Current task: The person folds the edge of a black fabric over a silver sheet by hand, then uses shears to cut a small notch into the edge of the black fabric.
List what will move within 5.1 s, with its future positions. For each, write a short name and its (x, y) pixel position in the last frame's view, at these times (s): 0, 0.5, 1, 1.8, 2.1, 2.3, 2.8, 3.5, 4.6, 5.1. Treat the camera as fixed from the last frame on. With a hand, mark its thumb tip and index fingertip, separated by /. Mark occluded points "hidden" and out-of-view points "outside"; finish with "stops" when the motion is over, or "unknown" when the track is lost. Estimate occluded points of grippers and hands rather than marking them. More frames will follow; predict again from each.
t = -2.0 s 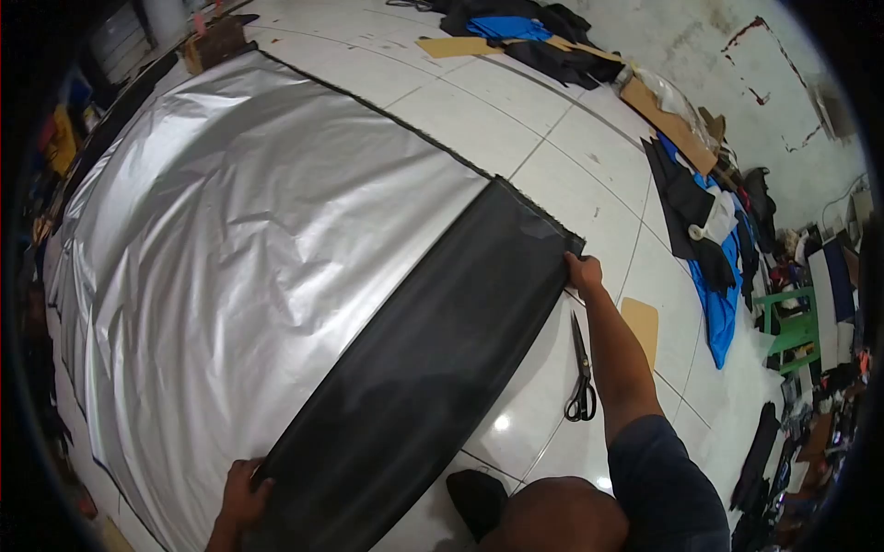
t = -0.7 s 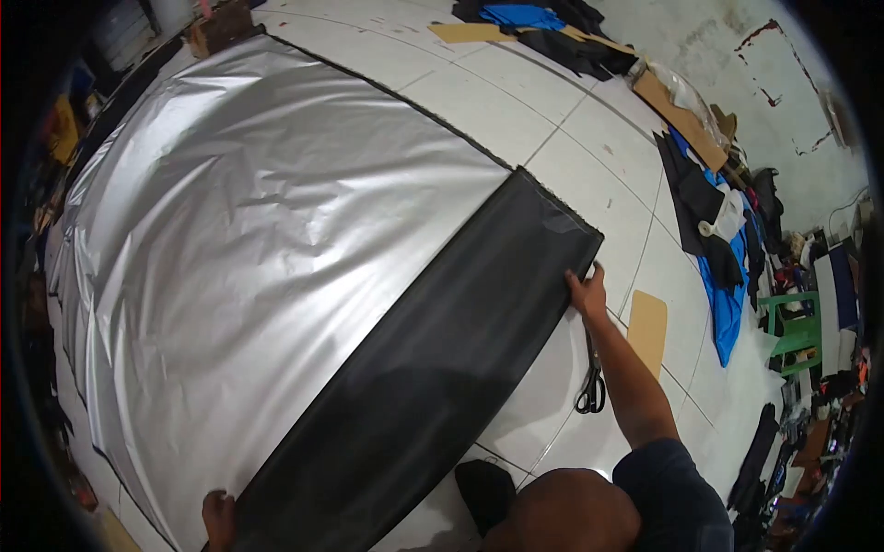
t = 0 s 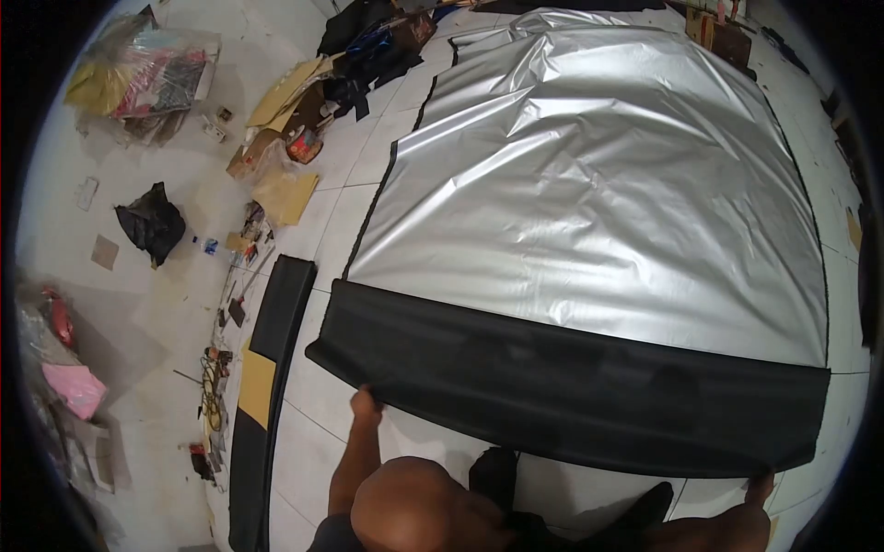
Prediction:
black fabric sheet with silver backing: (580, 262) (619, 318) (645, 275) (671, 255) (604, 239) (575, 247) (564, 262) (561, 270) (637, 275) (661, 282)
left hand: (368, 382)/(374, 382) (331, 394)/(324, 385) (437, 361)/(416, 337) (402, 362)/(389, 364) (390, 359)/(397, 357) (384, 372)/(387, 369) (327, 364)/(328, 363) (333, 363)/(323, 375) (371, 387)/(379, 382) (340, 338)/(335, 332)
right hand: (767, 465)/(767, 458) (805, 471)/(804, 463) (750, 419)/(767, 407) (749, 429)/(747, 443) (758, 428)/(750, 425) (765, 436)/(759, 433) (760, 393)/(774, 374) (737, 359)/(738, 340) (787, 462)/(781, 463) (833, 415)/(835, 416)

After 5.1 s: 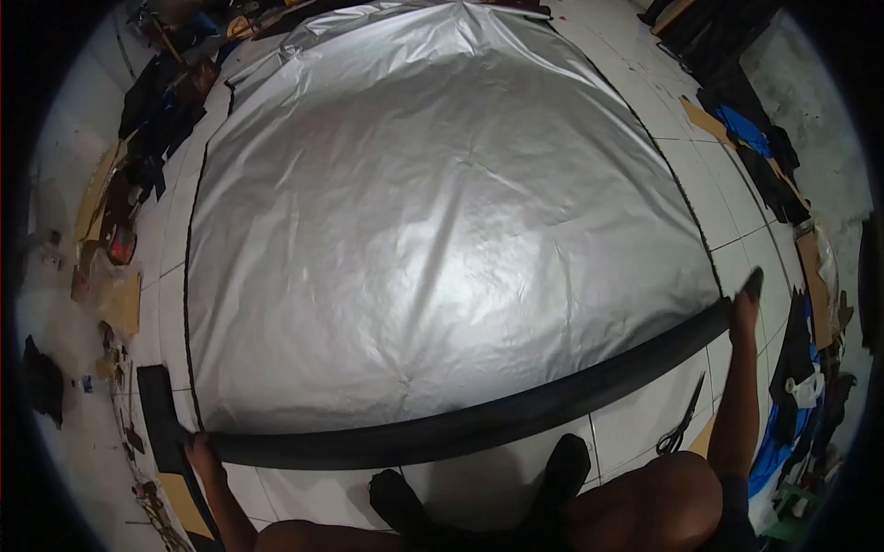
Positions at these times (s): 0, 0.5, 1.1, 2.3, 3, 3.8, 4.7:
black fabric sheet with silver backing: (442, 262) (462, 227) (461, 210) (374, 275) (389, 287) (432, 256) (456, 236)
left hand: (203, 434)/(198, 429) (341, 451)/(306, 428) (324, 424)/(298, 400) (217, 457)/(225, 453) (212, 458)/(208, 474) (259, 470)/(264, 464) (291, 420)/(266, 404)
right hand: (739, 290)/(743, 288) (594, 382)/(614, 346) (596, 361)/(613, 326) (648, 316)/(661, 298) (582, 304)/(581, 286) (703, 349)/(695, 352) (624, 339)/(638, 321)

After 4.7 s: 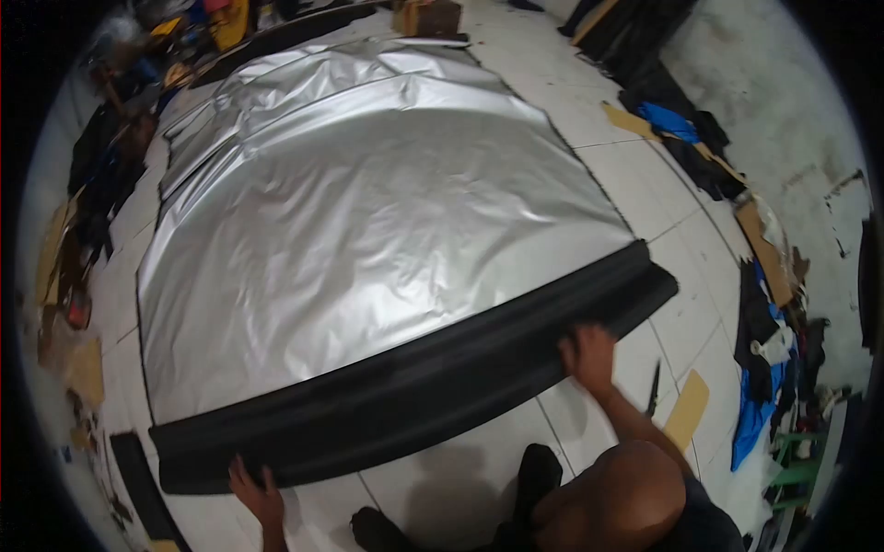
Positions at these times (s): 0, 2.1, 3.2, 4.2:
black fabric sheet with silver backing: (387, 276) (336, 328) (368, 302) (387, 345)
left hand: (263, 471)/(237, 459) (203, 522)/(206, 521) (216, 521)/(221, 521) (216, 546)/(217, 539)
right hand: (566, 345)/(577, 326) (603, 340)/(618, 320) (593, 349)/(611, 335) (698, 334)/(689, 330)

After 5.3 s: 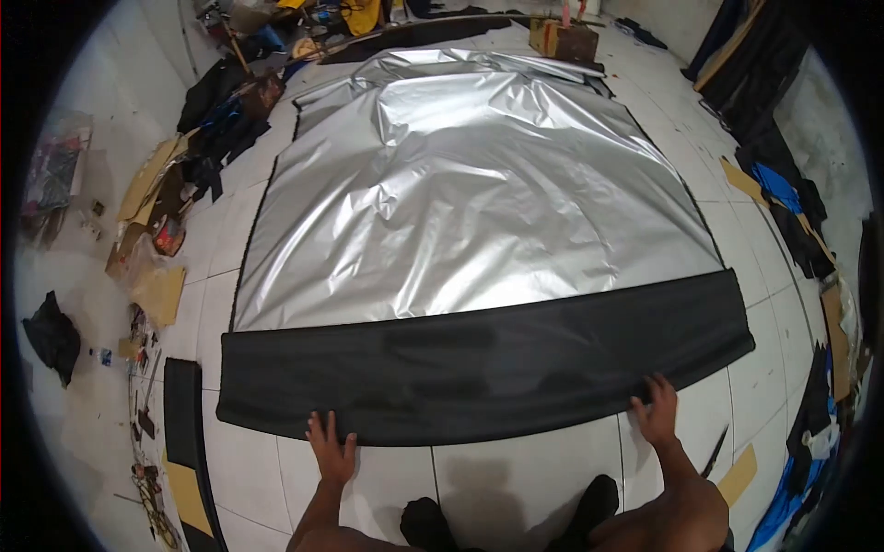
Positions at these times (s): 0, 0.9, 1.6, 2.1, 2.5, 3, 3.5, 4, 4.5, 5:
black fabric sheet with silver backing: (477, 269) (437, 293) (415, 313) (420, 317) (457, 312) (519, 294) (521, 315) (503, 310) (515, 283) (521, 268)
left hand: (355, 437)/(328, 416) (285, 467)/(288, 459) (233, 452)/(234, 455) (242, 462)/(237, 475) (266, 479)/(248, 476) (309, 470)/(319, 470) (297, 478)/(301, 474) (225, 437)/(217, 431) (364, 452)/(336, 430) (360, 432)/(336, 411)
right hand: (637, 401)/(654, 378) (693, 403)/(692, 401) (621, 332)/(617, 317) (618, 334)/(620, 331) (680, 385)/(697, 376) (719, 399)/(711, 399) (726, 427)/(720, 425) (767, 353)/(762, 357) (644, 407)/(664, 385) (642, 384)/(659, 365)

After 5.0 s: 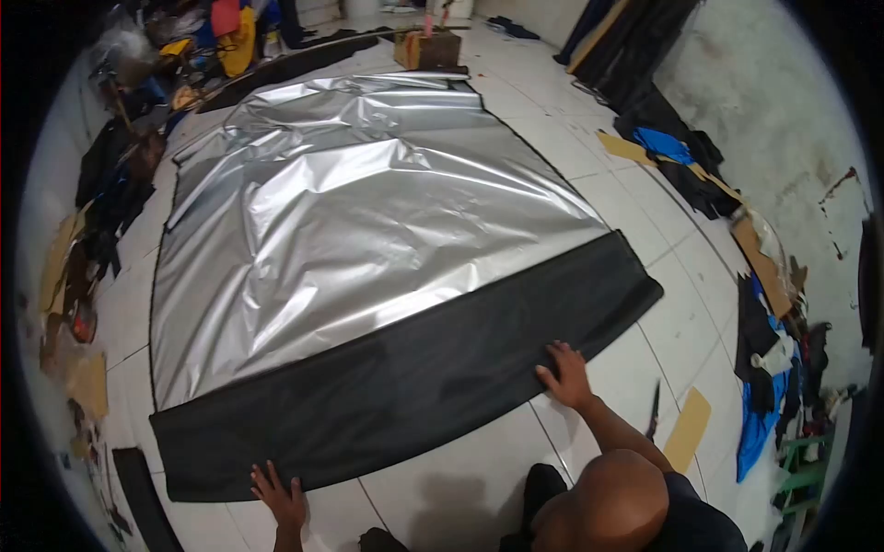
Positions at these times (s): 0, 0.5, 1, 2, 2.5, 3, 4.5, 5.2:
black fabric sheet with silver backing: (387, 290) (307, 309) (300, 350) (270, 371) (291, 357) (369, 323) (394, 299) (304, 328)
left hand: (289, 480)/(262, 465) (233, 489)/(240, 489) (226, 537)/(227, 533) (208, 540)/outside (234, 549)/outside (264, 548)/(269, 544) (297, 489)/(265, 472) (224, 503)/(234, 507)
right hand: (543, 370)/(556, 347) (589, 343)/(579, 347) (622, 356)/(629, 355) (516, 331)/(516, 324) (596, 350)/(611, 333) (640, 355)/(634, 355) (533, 388)/(543, 359) (594, 354)/(586, 361)

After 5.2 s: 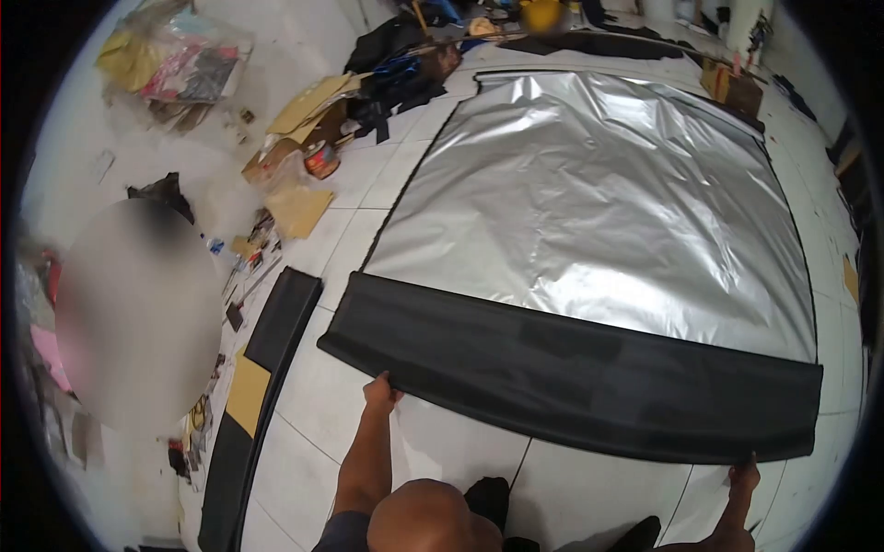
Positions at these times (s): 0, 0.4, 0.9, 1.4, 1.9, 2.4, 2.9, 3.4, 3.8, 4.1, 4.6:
black fabric sheet with silver backing: (587, 276) (564, 277) (549, 281) (527, 285) (550, 281) (650, 309) (637, 333) (650, 292) (641, 279) (629, 267) (599, 253)
left hand: (383, 369)/(390, 377) (377, 392)/(379, 390) (326, 376)/(326, 382) (319, 367)/(315, 375) (344, 395)/(338, 404) (392, 413)/(394, 410) (347, 415)/(352, 415) (444, 344)/(418, 325) (488, 396)/(472, 363) (491, 389)/(477, 359) (398, 352)/(405, 356)
right hand: (755, 452)/(745, 455) (771, 459)/(764, 453) (776, 464)/(790, 459) (733, 376)/(734, 363) (760, 434)/(778, 420) (761, 489)/(760, 490) (794, 499)/(788, 497) (770, 410)/(785, 403) (707, 437)/(728, 413) (709, 429)/(724, 406) (759, 423)/(751, 427)

